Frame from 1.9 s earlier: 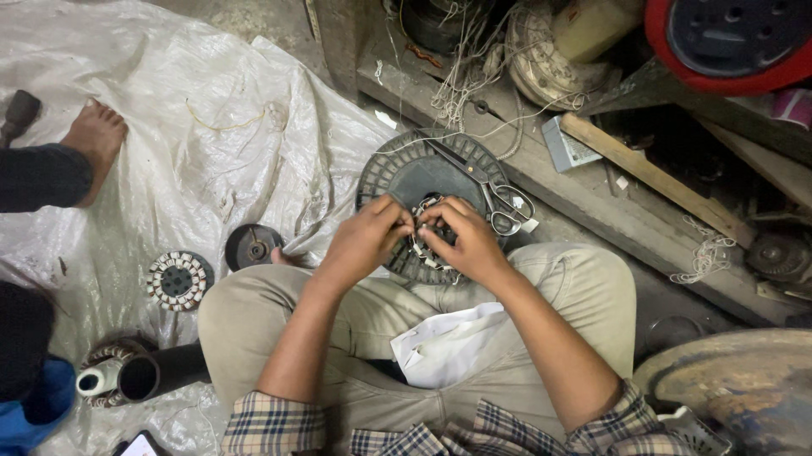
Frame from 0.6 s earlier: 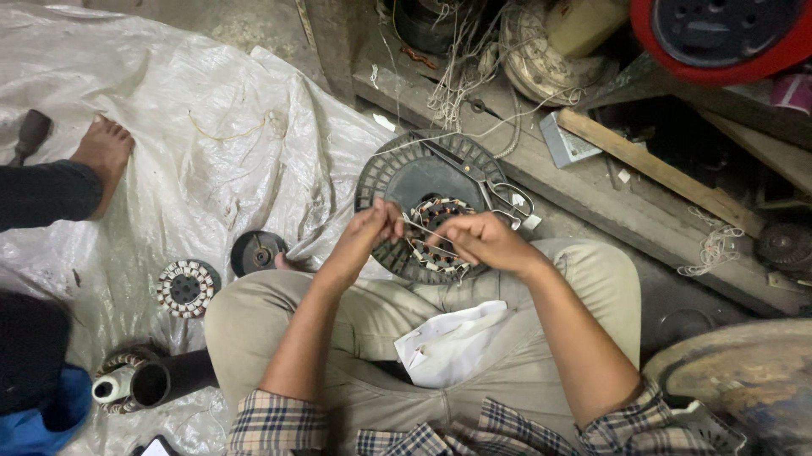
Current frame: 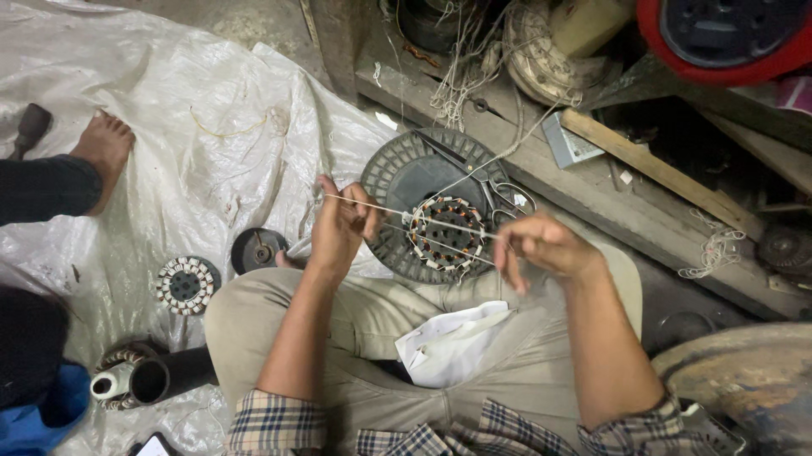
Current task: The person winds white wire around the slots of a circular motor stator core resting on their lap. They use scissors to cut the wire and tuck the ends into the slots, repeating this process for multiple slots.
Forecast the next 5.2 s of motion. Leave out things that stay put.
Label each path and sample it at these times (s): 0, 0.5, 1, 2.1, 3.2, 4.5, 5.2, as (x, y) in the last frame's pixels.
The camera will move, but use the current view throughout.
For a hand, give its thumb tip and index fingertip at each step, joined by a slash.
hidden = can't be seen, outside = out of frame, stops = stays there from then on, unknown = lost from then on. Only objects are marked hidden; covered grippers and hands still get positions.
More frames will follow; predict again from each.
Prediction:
white binding string: (406, 215) (425, 246) (423, 204) (408, 183) stops
left hand: (321, 179)/(358, 212) (314, 177)/(329, 176) (255, 171)/(271, 163) (406, 228)/(399, 210) (415, 234)/(416, 218) (401, 218)/(399, 202) (411, 217)/(403, 211)
right hand: (526, 247)/(504, 270) (523, 324)/(501, 317) (615, 297)/(583, 232) (445, 222)/(450, 215) (425, 265)/(421, 260) (424, 234)/(425, 222) (418, 237)/(425, 220)

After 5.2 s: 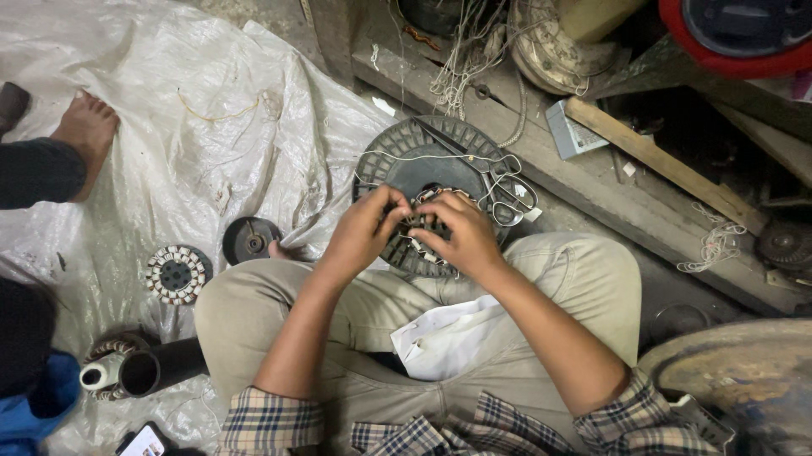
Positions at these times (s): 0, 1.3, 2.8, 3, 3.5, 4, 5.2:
white binding string: (403, 177) (397, 193) (326, 209) (382, 174) (391, 177) (406, 175) (401, 181)
left hand: (408, 211)/(399, 204) (252, 166)/(278, 162) (182, 178)/(207, 182) (188, 180)/(208, 172) (279, 182)/(251, 170) (407, 224)/(401, 209) (404, 218)/(402, 211)
right hand: (415, 231)/(422, 213) (491, 237)/(467, 239) (589, 155)/(575, 127) (531, 159)/(556, 122) (425, 229)/(427, 222) (416, 226)/(422, 219) (422, 220)/(425, 213)

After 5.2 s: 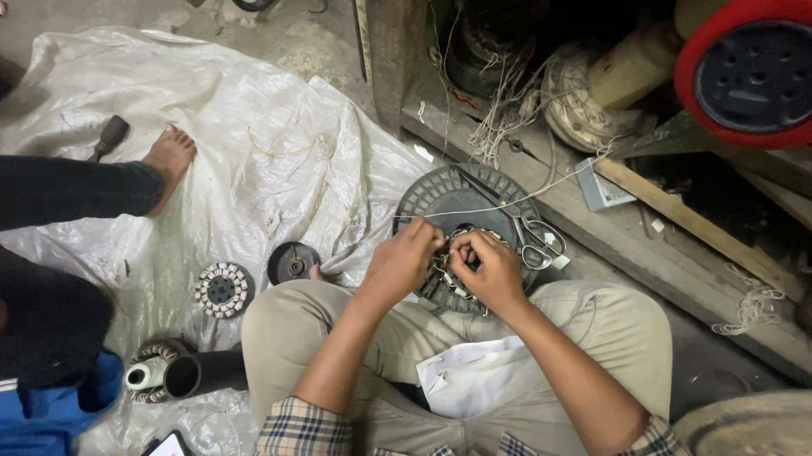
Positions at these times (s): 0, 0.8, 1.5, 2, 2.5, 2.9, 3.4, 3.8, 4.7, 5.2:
white binding string: (438, 215) (431, 212) (431, 215) (433, 217) (449, 265) (460, 265) (420, 208) (427, 207) (442, 210) (438, 211)
left hand: (438, 249)/(437, 243) (446, 265)/(436, 251) (380, 199)/(393, 233) (364, 210)/(395, 210) (332, 193)/(347, 205) (292, 188)/(307, 194) (271, 194)/(280, 191) (336, 207)/(322, 195) (411, 226)/(409, 200) (431, 247)/(430, 235)
right hand: (455, 253)/(458, 246) (456, 245)/(460, 239) (449, 266)/(457, 263) (485, 261)/(481, 269) (608, 343)/(560, 326) (732, 412)/(682, 416) (563, 204)/(561, 196) (577, 207)/(573, 196) (539, 206)/(538, 196) (452, 262)/(455, 255)

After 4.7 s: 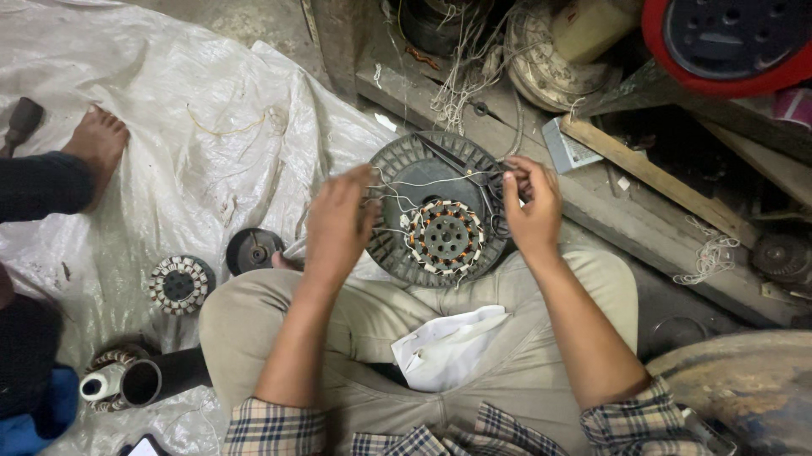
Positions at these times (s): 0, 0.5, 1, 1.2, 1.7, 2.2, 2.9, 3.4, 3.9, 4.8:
left hand: (376, 206)/(372, 178) (399, 226)/(396, 214) (410, 237)/(401, 223) (409, 239)/(401, 224) (412, 242)/(405, 232) (418, 238)/(404, 221) (415, 229)/(402, 224) (415, 234)/(407, 226) (414, 239)/(402, 232) (419, 240)/(407, 224)
right hand: (508, 175)/(507, 165) (422, 240)/(425, 233) (418, 240)/(422, 231) (416, 238)/(424, 231) (420, 230)/(425, 224) (419, 227)/(426, 224) (426, 220)/(429, 217) (435, 221)/(423, 197) (436, 226)/(420, 202) (429, 219)/(427, 214)

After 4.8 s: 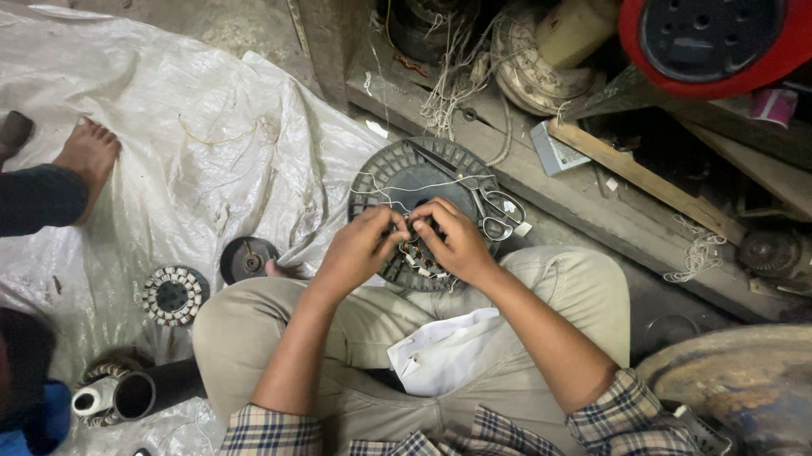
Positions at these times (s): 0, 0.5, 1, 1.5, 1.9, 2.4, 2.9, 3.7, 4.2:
white binding string: (398, 193) (398, 196) (401, 201) (409, 235) (413, 218) (423, 255) (457, 252) (409, 169) (401, 170)
left hand: (410, 243)/(397, 229) (413, 253)/(402, 239) (398, 223)/(402, 250) (326, 191)/(348, 233) (320, 189)/(338, 238) (295, 187)/(303, 227) (281, 181)/(288, 212) (280, 185)/(266, 170) (383, 226)/(375, 202)
right hand: (418, 223)/(417, 218) (421, 224)/(419, 223) (416, 244)/(420, 241) (514, 215)/(479, 260) (584, 227)/(508, 234) (612, 306)/(575, 316) (717, 348)/(647, 325) (578, 171)/(571, 165) (425, 244)/(427, 237)

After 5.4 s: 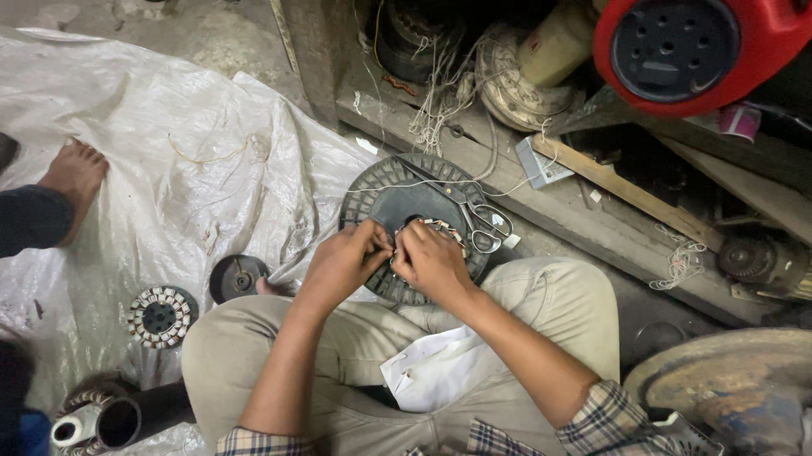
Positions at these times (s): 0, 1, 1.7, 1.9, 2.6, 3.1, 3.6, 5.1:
white binding string: (396, 186) (391, 185) (393, 184) (393, 184) (394, 249) (397, 273) (353, 245) (379, 200)
left hand: (390, 255)/(381, 239) (395, 251)/(389, 247) (392, 259)/(398, 236) (402, 262)/(398, 246) (285, 203)/(317, 246) (236, 198)/(268, 245) (193, 193)/(205, 172) (387, 254)/(385, 241)
right hand: (401, 248)/(405, 242) (408, 242)/(410, 237) (402, 252)/(405, 244) (411, 241)/(411, 240) (463, 260)/(451, 256) (626, 333)/(539, 296) (663, 294)/(630, 298) (408, 242)/(410, 237)

